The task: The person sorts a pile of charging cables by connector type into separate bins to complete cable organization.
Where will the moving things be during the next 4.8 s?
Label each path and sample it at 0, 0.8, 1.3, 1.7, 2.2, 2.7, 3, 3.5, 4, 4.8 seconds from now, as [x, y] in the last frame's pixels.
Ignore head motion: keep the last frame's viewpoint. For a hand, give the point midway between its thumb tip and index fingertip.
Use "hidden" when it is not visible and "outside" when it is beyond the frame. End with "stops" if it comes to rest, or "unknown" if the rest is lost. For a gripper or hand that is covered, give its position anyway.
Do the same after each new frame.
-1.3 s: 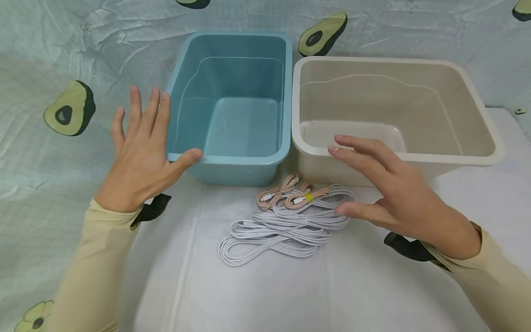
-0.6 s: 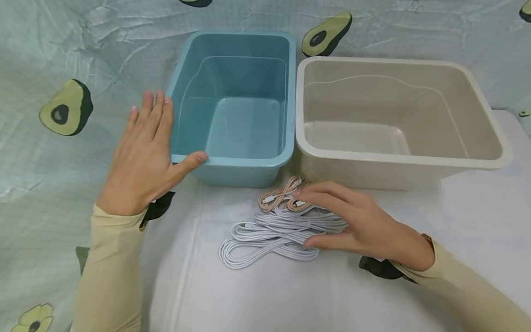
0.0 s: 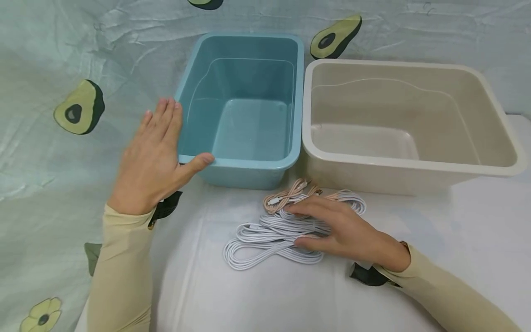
coiled white charging cable: [294, 223] [296, 224] [297, 226] [300, 225] [302, 226] [303, 228] [301, 231] [301, 233] [300, 234] [295, 236]
right hand: [289, 228] [290, 233] [291, 233] [298, 232] [308, 226] [305, 227] [299, 231] [298, 233] [297, 235] [295, 237]

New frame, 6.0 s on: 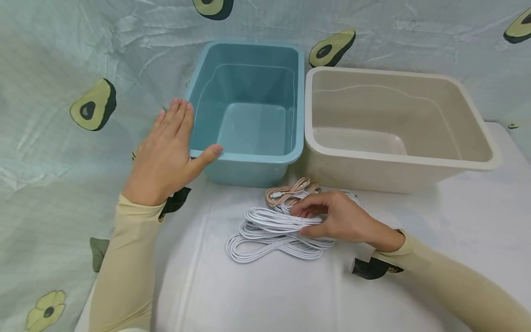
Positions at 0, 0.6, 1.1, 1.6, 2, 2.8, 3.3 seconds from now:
coiled white charging cable: [295, 222] [296, 218] [297, 206] [295, 191] [293, 166] [275, 92] [266, 78]
right hand: [292, 225] [295, 221] [301, 210] [306, 196] [309, 171] [288, 99] [270, 80]

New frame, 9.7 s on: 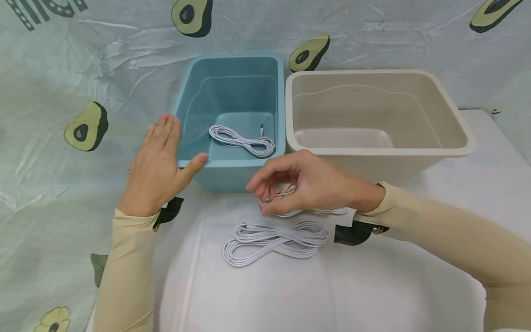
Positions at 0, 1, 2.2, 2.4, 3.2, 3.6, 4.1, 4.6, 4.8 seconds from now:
right hand: [254, 202] [267, 231] stops

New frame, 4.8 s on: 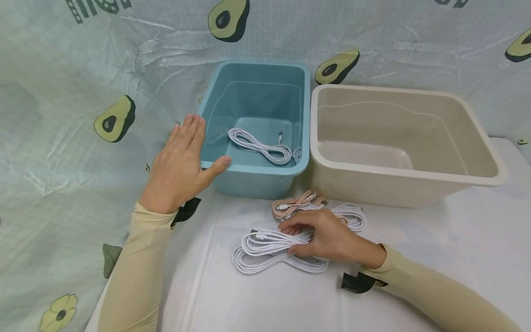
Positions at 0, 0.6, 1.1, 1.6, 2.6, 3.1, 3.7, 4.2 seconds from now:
coiled white charging cable: [288, 241] [290, 235] [292, 230] [296, 227] [291, 227] [288, 210] [284, 173] hidden
right hand: [281, 242] [284, 237] [288, 232] [294, 228] [290, 230] [288, 213] [284, 173] unknown

